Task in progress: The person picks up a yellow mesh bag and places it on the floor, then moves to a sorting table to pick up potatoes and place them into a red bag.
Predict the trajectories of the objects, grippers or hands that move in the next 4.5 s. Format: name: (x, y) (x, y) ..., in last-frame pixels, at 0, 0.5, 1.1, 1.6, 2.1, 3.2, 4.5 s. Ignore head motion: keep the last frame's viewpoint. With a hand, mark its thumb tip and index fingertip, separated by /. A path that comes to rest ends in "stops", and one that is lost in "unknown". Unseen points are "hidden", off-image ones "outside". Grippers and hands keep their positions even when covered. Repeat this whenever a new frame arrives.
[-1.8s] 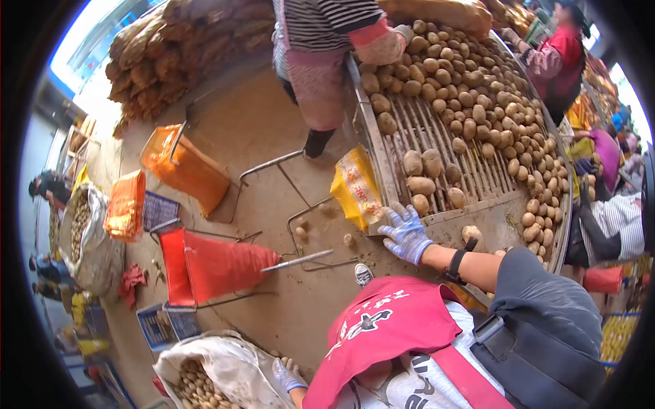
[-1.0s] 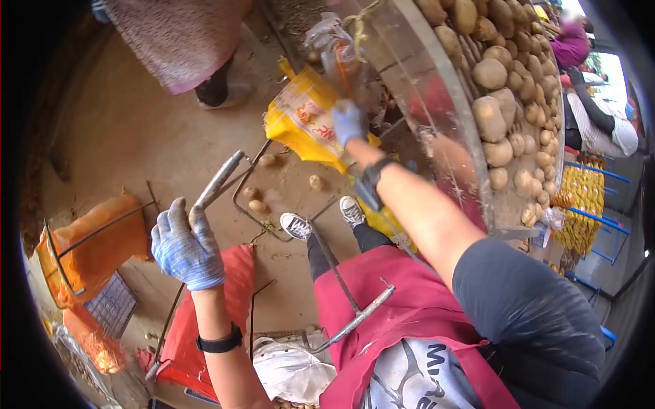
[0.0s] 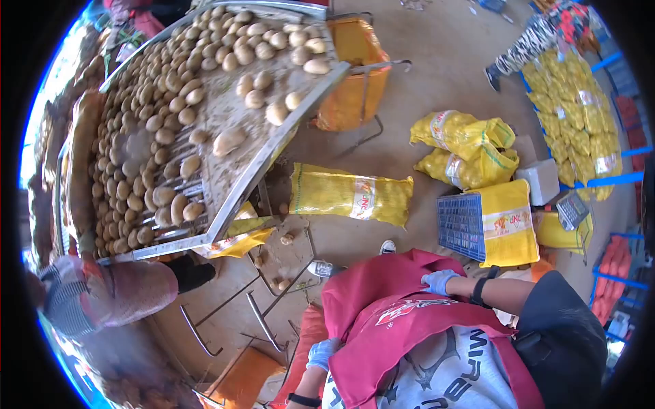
yellow mesh bag of potatoes: (351, 194) (351, 194) (351, 194) (361, 198) (366, 199) (367, 210) (403, 184)
loose potato: hidden hidden hidden hidden (345, 173) (324, 208) (411, 182)
left hand: (344, 346)/(337, 345) (328, 253)/(324, 252) (305, 182)/(298, 183) (319, 178)/(317, 179) (379, 204)/(378, 202) (311, 215)/(310, 217) (409, 195)/(405, 180)
right hand: (421, 292)/(426, 284) (404, 244)/(405, 243) (383, 212)/(383, 212) (380, 206)/(381, 204) (368, 197)/(367, 198) (388, 199)/(385, 203) (417, 187)/(412, 187)

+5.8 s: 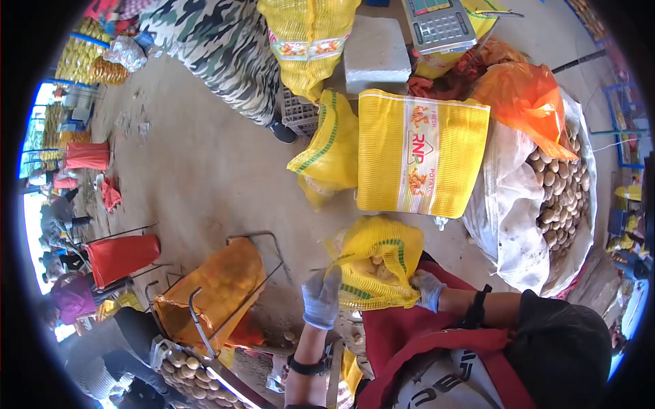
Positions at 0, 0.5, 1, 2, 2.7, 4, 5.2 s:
yellow mesh bag of potatoes: (374, 262) (343, 242) (347, 231) (339, 239) (339, 239) (339, 239) hidden
left hand: (332, 269)/(338, 272) (287, 246)/(295, 244) (320, 238)/(325, 241) (345, 261)/(349, 262) (306, 329)/(308, 327) outside outside
right hand: (404, 275)/(399, 271) (371, 257)/(368, 256) (387, 247)/(387, 245) (410, 247)/(418, 252) (375, 235)/(376, 211) outside outside

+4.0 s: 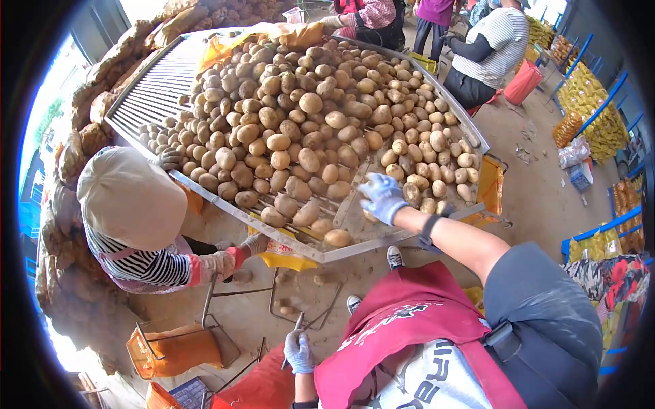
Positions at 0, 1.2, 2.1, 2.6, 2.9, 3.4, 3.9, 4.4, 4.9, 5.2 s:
handful of small potatoes: hidden (345, 227) (351, 223) (356, 224) (374, 280) outside hidden hidden hidden hidden
handful of potatoes: hidden hidden hidden hidden hidden hidden hidden (359, 188) (423, 178) (407, 187)
left hand: (302, 334)/(303, 332) (319, 234)/(335, 216) (360, 218)/(351, 216) (332, 237)/(343, 212) (345, 298)/(348, 285) outside (339, 367)/(339, 364) (388, 238)/(382, 235) (411, 175)/(404, 173) (399, 192)/(394, 187)
right hand: (364, 202)/(359, 190) (359, 191)/(346, 182) (323, 175)/(306, 165) (362, 165)/(348, 181) (350, 273)/(345, 280) outside (367, 234)/(364, 228) (370, 180)/(364, 174) (407, 157)/(414, 175) (400, 173)/(399, 189)

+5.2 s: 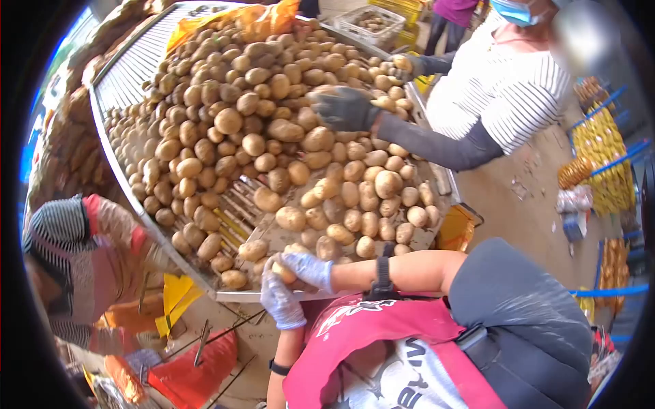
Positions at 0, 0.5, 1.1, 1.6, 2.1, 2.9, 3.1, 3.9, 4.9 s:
handful of potatoes: (286, 267) (284, 274) (247, 318) (222, 344) (159, 402) hidden hidden hidden hidden
left hand: (271, 273)/(276, 258) (276, 287)/(270, 272) (226, 313)/(240, 303) (204, 338)/(213, 322) (157, 407)/(163, 404) (339, 284)/(322, 246) (348, 283)/(327, 245) (394, 236)/(388, 222) (361, 212)/(373, 210)
right hand: (277, 250)/(273, 268) (279, 264)/(277, 282) (229, 308)/(231, 305) (217, 340)/(203, 327) (228, 305)/(217, 279) (414, 191)/(417, 169) (409, 224)/(406, 199) (406, 222)/(399, 206) (396, 210)/(380, 189)

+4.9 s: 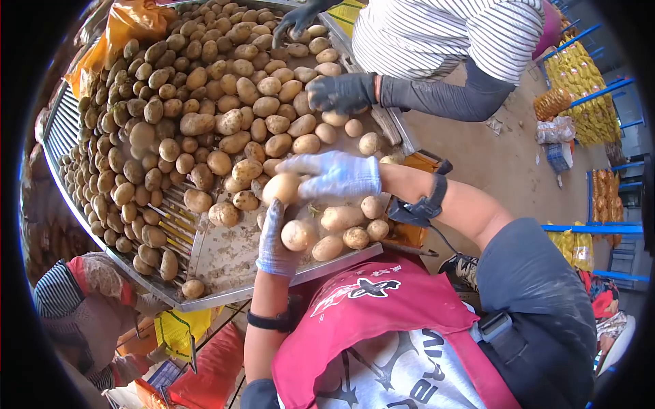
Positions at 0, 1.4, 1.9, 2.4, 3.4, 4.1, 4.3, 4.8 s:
handful of large potatoes: (291, 213) (253, 320) (266, 299) (288, 271) (297, 248) hidden hidden hidden
brown potato: hidden (256, 282) (287, 283) hidden hidden hidden hidden hidden
handful of oval potatoes: hidden hidden hidden hidden hidden (248, 232) (276, 223) (279, 262)
left hand: (268, 201)/(290, 190) (226, 323)/(263, 298) (231, 287)/(277, 261) (264, 257)/(298, 248) (296, 237)/(294, 233) (251, 224)/(239, 218) (281, 216)/(272, 207) (285, 247)/(279, 242)
right hand: (305, 190)/(285, 168) (257, 304)/(242, 278) (289, 282)/(276, 269) (465, 210)/(471, 210) (329, 228)/(314, 216) (324, 185)/(311, 171) (351, 174)/(341, 164) (377, 237)/(367, 225)

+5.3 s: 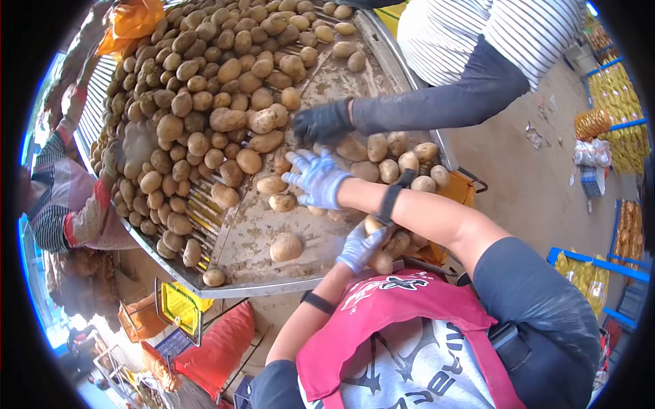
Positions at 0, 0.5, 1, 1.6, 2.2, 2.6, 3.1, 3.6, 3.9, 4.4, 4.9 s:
handful of oval potatoes: (378, 240) (269, 246) (240, 275) (225, 326) (193, 342) hidden hidden hidden hidden hidden hidden
pale oval potato: (271, 185) (262, 188) (259, 231) (219, 329) (189, 338) hidden hidden hidden hidden hidden hidden
pair of large potatoes: hidden hidden hidden hidden hidden (175, 232) (192, 200) (175, 258) (154, 283) hidden hidden
left hand: (381, 233)/(375, 223) (265, 244)/(263, 240) (220, 258)/(243, 247) (223, 329)/(226, 312) (182, 346)/(185, 334) (166, 329)/(166, 324) (209, 241)/(221, 233) (173, 240)/(186, 235) (158, 261)/(184, 252) (153, 289)/(146, 286) (160, 233)/(174, 222)
right hand: (307, 199)/(293, 180) (268, 195)/(265, 179) (255, 212)/(254, 223) (211, 335)/(218, 313) (196, 341)/(198, 326) (171, 293)/(158, 274) (215, 206)/(209, 194) (188, 166)/(182, 146) (167, 265)/(166, 243) (152, 213)/(147, 204) (171, 256)/(161, 234)

